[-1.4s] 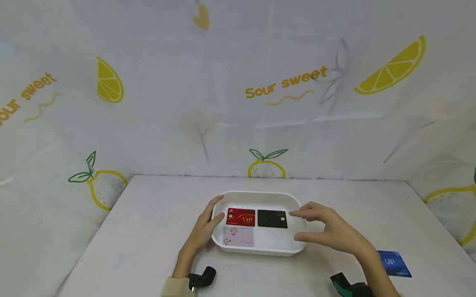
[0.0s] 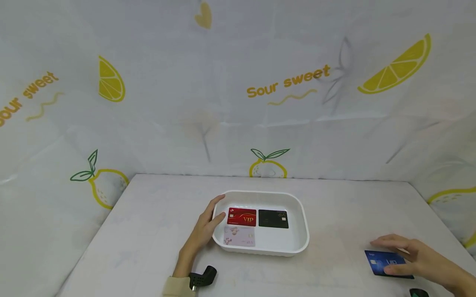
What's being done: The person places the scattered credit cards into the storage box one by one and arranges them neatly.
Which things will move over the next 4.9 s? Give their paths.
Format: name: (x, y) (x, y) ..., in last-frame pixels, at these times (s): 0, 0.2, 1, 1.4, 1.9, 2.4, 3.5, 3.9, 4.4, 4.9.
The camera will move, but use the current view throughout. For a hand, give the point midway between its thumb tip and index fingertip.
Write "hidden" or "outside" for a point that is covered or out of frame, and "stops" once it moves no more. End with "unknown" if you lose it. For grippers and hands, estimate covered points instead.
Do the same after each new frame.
blue VIP credit card: (388, 263) (388, 263) (387, 263) (387, 263) (387, 263) (388, 262) (375, 250) (370, 242) (360, 230) (330, 224)

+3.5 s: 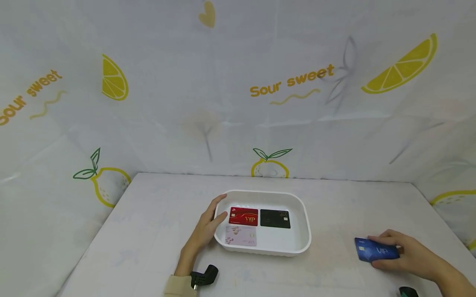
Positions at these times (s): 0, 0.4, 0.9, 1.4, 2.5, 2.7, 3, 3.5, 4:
blue VIP credit card: (378, 251) (373, 243) (362, 231) (332, 224) (276, 225) (276, 228) (276, 236) (275, 239) hidden
right hand: (377, 251) (373, 243) (361, 235) (330, 228) (275, 228) (275, 231) (276, 239) (276, 242) unknown

